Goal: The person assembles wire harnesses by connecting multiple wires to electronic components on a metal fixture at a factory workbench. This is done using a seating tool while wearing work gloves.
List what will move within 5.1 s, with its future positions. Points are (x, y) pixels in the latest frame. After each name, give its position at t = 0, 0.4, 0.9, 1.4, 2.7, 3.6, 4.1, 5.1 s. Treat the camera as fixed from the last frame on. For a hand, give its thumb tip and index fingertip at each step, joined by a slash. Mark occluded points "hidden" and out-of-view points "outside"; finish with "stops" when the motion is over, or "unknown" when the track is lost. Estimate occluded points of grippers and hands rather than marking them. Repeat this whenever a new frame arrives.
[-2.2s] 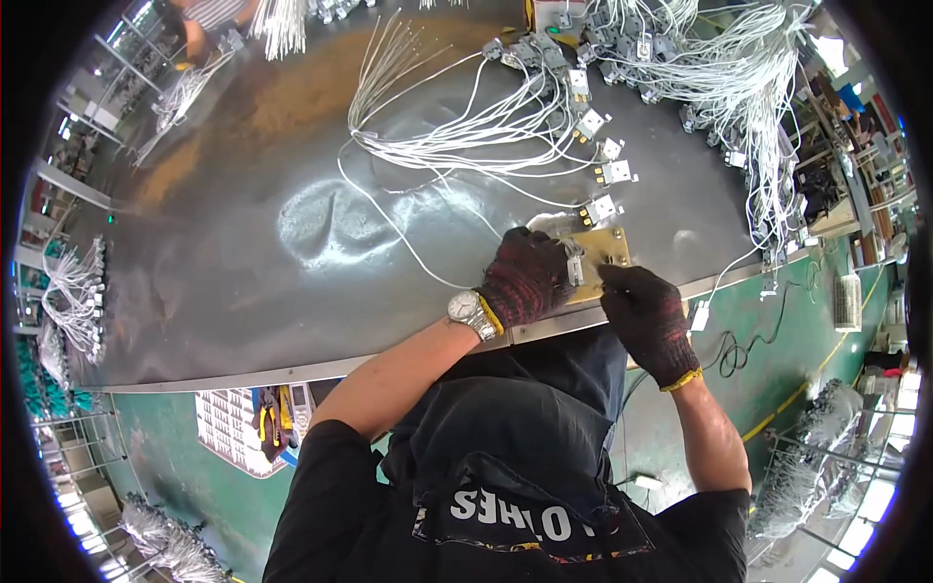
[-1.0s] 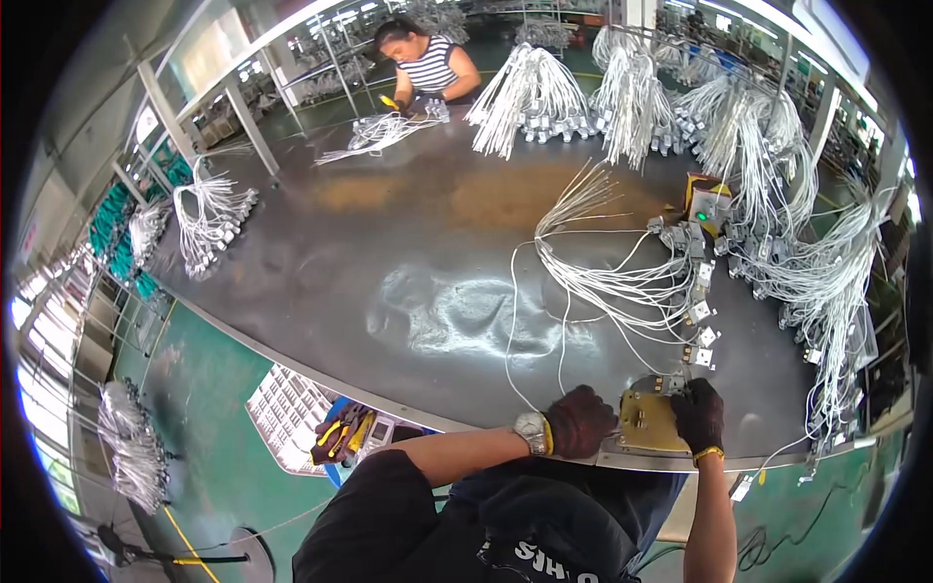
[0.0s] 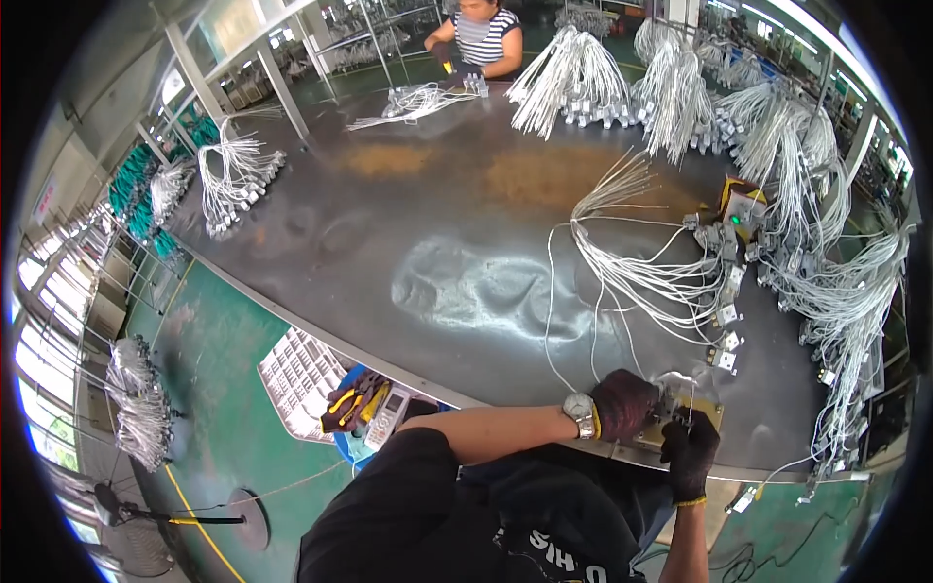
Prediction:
thin metal seating tool: (690, 414) (682, 424) (680, 435) (679, 432) (685, 428) (687, 431) (696, 438) (698, 443)
left hand: (653, 423)/(646, 412) (656, 430)/(649, 420) (652, 433)/(651, 421) (656, 435)/(653, 423) (659, 435)/(655, 418) (670, 437)/(675, 415) (668, 434)/(666, 423) (666, 434)/(669, 424)
right hand: (672, 432)/(675, 421) (668, 438)/(673, 430) (666, 444)/(670, 437) (664, 446)/(669, 439) (671, 441)/(675, 434) (669, 439)/(673, 439) (696, 451)/(688, 440) (691, 466)/(691, 448)

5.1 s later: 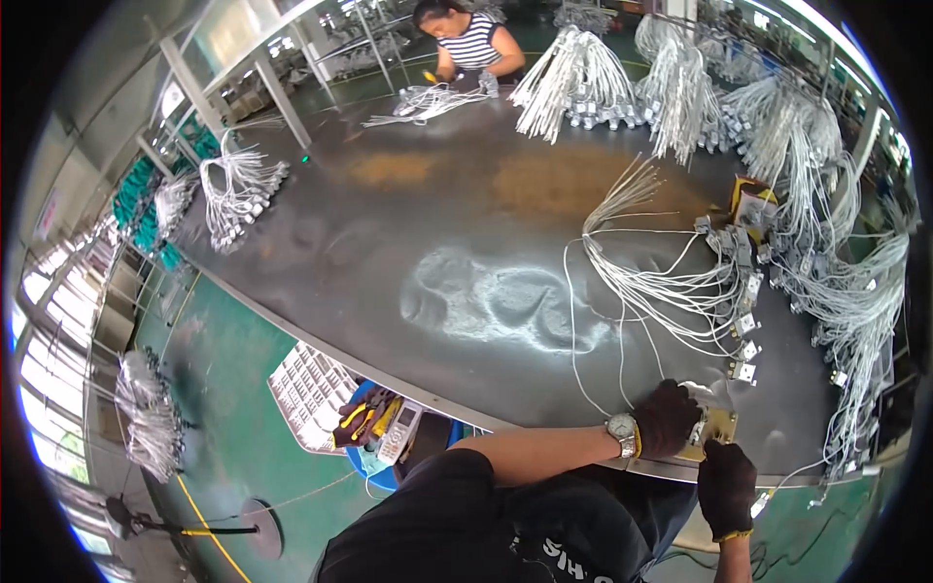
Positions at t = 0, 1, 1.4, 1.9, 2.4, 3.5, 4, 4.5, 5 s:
thin metal seating tool: (717, 442) (730, 417) (734, 410) (742, 375) hidden (732, 410) (727, 419) (708, 413) (709, 431)
left hand: (685, 431)/(688, 420) (687, 427)/(690, 419) (678, 457)/(669, 423) (638, 444)/(640, 429) (652, 454)/(651, 432) (669, 429)/(679, 405) (666, 435)/(692, 397) (667, 431)/(688, 393) (690, 434)/(690, 420)
right hand: (710, 464)/(710, 447) (724, 446)/(723, 432) (721, 424)/(735, 400) (739, 383)/(746, 372) (733, 390)/(731, 387) (710, 422)/(717, 409) (695, 428)/(698, 422) (684, 425)/(689, 419) (685, 439)/(690, 437)

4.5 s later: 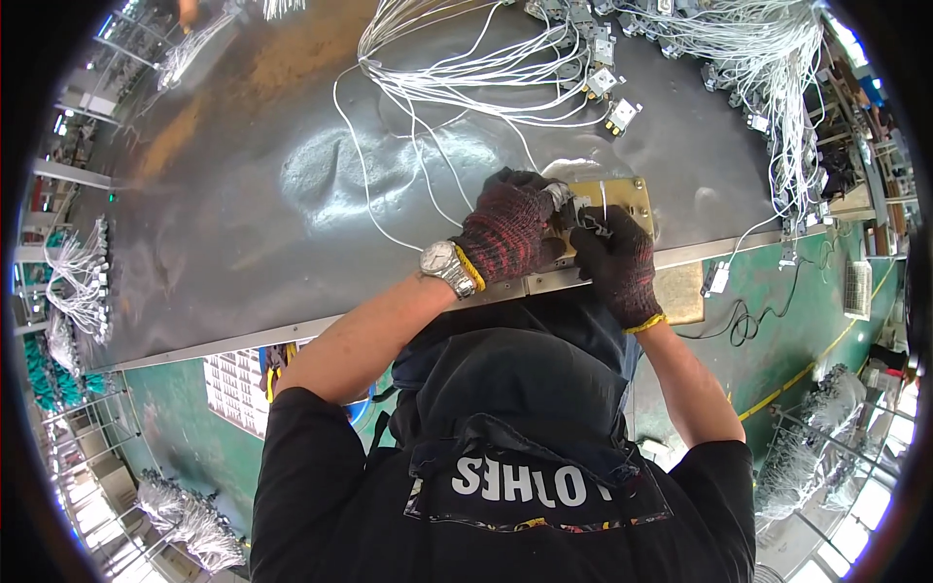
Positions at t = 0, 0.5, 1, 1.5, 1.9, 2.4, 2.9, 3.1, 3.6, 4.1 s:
thin metal seating tool: (604, 208) (617, 227) (624, 212) (621, 217) (619, 221) (616, 228) (623, 237) (621, 232) (624, 233) (645, 156)
left hand: (561, 246)/(567, 193) (594, 238)/(587, 221) (587, 234)/(582, 215) (586, 231)/(582, 212) (590, 228)/(590, 215) (580, 229)/(580, 206) (582, 246)/(590, 213) (582, 239)/(588, 208) (582, 233)/(588, 219) (545, 284)/(507, 252)
right hand: (578, 233)/(582, 224) (592, 245)/(596, 241) (630, 238)/(618, 222) (630, 251)/(621, 234) (632, 259)/(625, 236) (624, 257)/(613, 228) (625, 269)/(617, 245) (623, 256)/(615, 236) (623, 255)/(618, 238) (635, 175)/(641, 149)

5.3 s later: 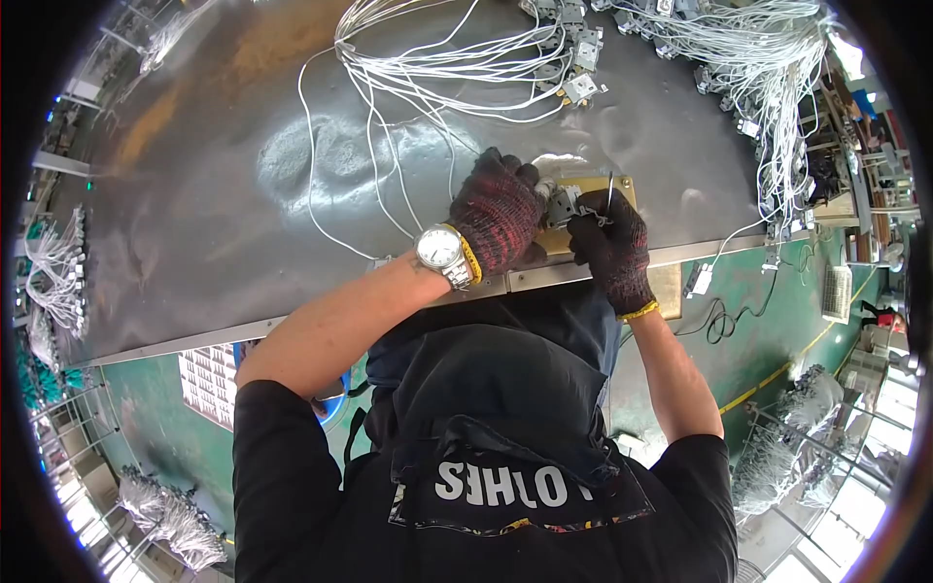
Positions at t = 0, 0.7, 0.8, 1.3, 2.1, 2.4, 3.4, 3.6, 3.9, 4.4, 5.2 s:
thin metal seating tool: (609, 198) (593, 207) (595, 206) (615, 212) (609, 221) (606, 216) (610, 91) (597, 106) (605, 161) (599, 197) (590, 204)
left hand: (537, 254)/(535, 191) (547, 246)/(536, 202) (546, 245)/(538, 199) (572, 237)/(570, 195) (577, 228)/(567, 203) (572, 229)/(570, 200) (513, 292)/(486, 254) (537, 240)/(505, 187) (549, 222)/(521, 181) (535, 255)/(529, 202) (546, 236)/(540, 201)
right hand: (575, 220)/(578, 206) (570, 226)/(574, 215) (570, 227)/(574, 215) (612, 248)/(612, 215) (613, 248)/(603, 227) (608, 242)/(600, 226) (590, 103)/(593, 87) (581, 121)/(579, 112) (569, 185)/(572, 178) (571, 225)/(575, 217) (570, 235)/(574, 223)

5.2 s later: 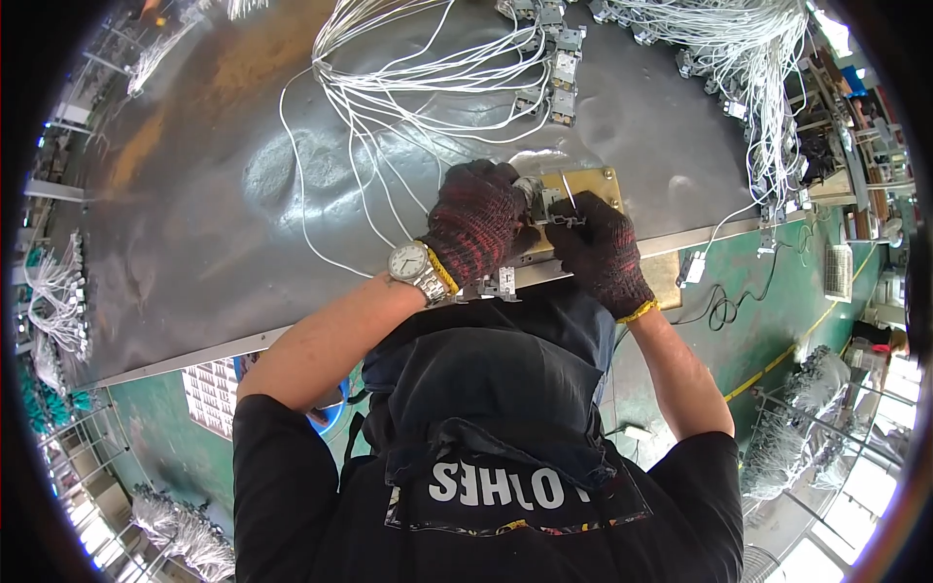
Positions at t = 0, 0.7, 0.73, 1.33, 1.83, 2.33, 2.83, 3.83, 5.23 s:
tied bundle of white wires with metal components: (423, 95) (421, 93) (423, 92) (420, 89) (415, 78) (417, 71) (419, 78) (423, 83) (421, 89)
thin metal seating tool: (570, 197) (575, 207) (582, 209) hidden hidden (596, 135) (591, 134) (577, 132) (570, 210)
left hand: (529, 232)/(520, 198) (550, 239)/(548, 201) (549, 240)/(552, 199) (547, 216)/(540, 203) (551, 212)/(551, 202) (553, 252)/(536, 207) (475, 261)/(464, 253) (507, 219)/(478, 196) (544, 224)/(537, 196)
right hand: (551, 230)/(556, 217) (568, 234)/(565, 218) (580, 234)/(574, 217) (589, 247)/(579, 231) (598, 233)/(591, 218) (596, 156)/(593, 135) (568, 116)/(566, 101) (560, 160)/(554, 146) (555, 236)/(555, 228)

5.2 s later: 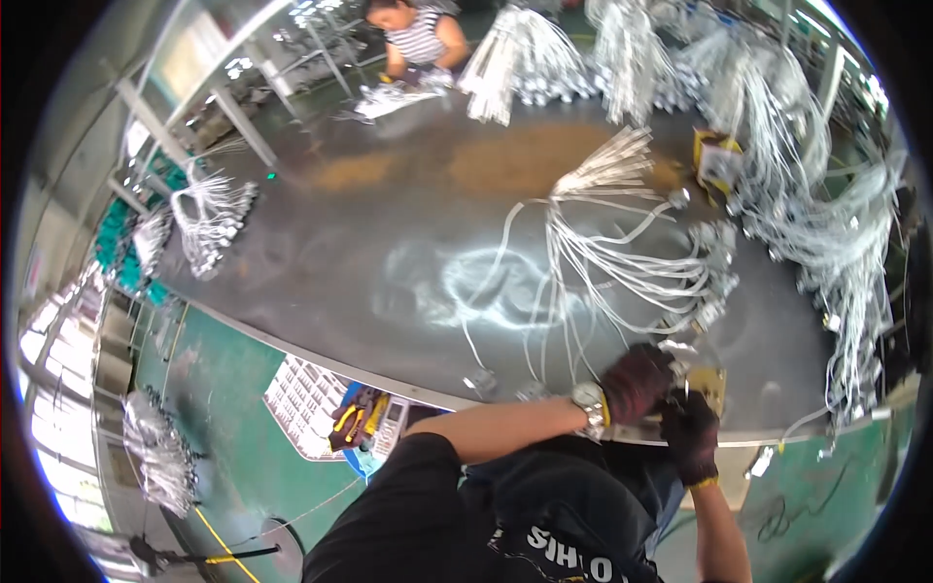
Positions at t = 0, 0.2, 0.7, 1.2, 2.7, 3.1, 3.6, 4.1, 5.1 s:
thin metal seating tool: (687, 392) (694, 394) (703, 385) hidden hidden hidden hidden (717, 348) (724, 309)
left hand: (664, 398)/(667, 376) (671, 398)/(671, 384) (674, 390)/(674, 378) (677, 385)/(677, 378) (676, 390)/(677, 376) (677, 391)/(677, 385) (675, 388)/(680, 378) (638, 435)/(632, 401) (613, 428)/(612, 406)
right hand: (669, 410)/(671, 403) (677, 413)/(677, 402) (713, 403)/(699, 396) (705, 414)/(701, 400) (702, 416)/(698, 401) (699, 417)/(696, 405) (700, 416)/(698, 401) (704, 366)/(707, 369) (709, 326)/(714, 299)

